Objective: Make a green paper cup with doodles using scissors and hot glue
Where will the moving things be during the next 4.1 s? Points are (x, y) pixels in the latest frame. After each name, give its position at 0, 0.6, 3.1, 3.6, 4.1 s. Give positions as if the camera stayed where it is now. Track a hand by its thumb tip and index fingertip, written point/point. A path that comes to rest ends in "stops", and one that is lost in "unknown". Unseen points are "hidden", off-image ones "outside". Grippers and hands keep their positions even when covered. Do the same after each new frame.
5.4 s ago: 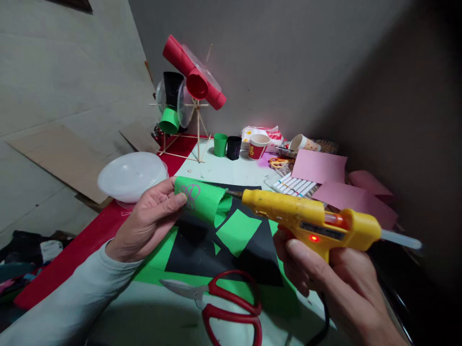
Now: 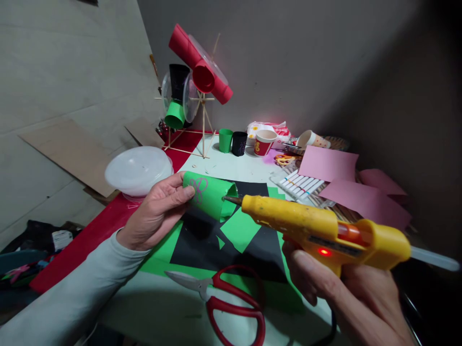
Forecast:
left hand: (199, 186)/(205, 180) (199, 185)/(204, 179) (208, 200)/(215, 177) stops
right hand: (295, 251)/(305, 287) (291, 249)/(309, 293) (296, 248)/(305, 289) (296, 249)/(318, 300) (291, 251)/(312, 293)

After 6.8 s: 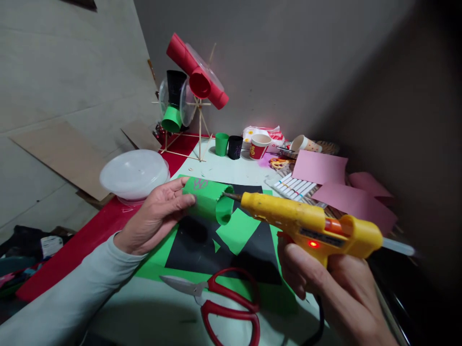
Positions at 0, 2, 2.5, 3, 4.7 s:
yellow hot glue gun: (312, 226) hidden (311, 234) (310, 237) (321, 229)

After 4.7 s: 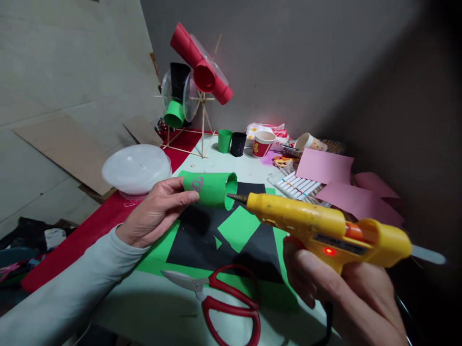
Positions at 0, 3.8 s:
green paper cup with pink doodle: (209, 189) (213, 201)
right hand: (297, 255)/(317, 299) (289, 254)/(301, 294)

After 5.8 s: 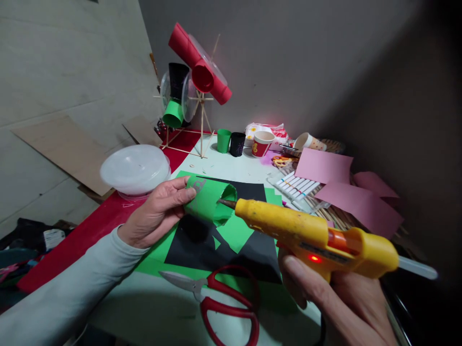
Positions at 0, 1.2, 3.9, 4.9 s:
yellow hot glue gun: (315, 237) (328, 208) (315, 218) hidden
right hand: (288, 257)/(279, 254) (331, 235)/(287, 243) (311, 239)/(280, 242) unknown

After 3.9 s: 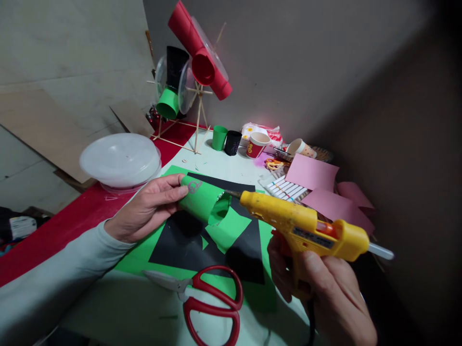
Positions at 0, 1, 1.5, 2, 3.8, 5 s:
green paper cup with pink doodle: (204, 200) (202, 198) (203, 199) (202, 199) (200, 192) (205, 203)
left hand: (193, 187)/(192, 184) (194, 184)/(191, 183) (193, 185)/(192, 181) (192, 185)/(191, 182) (197, 198)/(196, 190) (198, 194)/(204, 189)

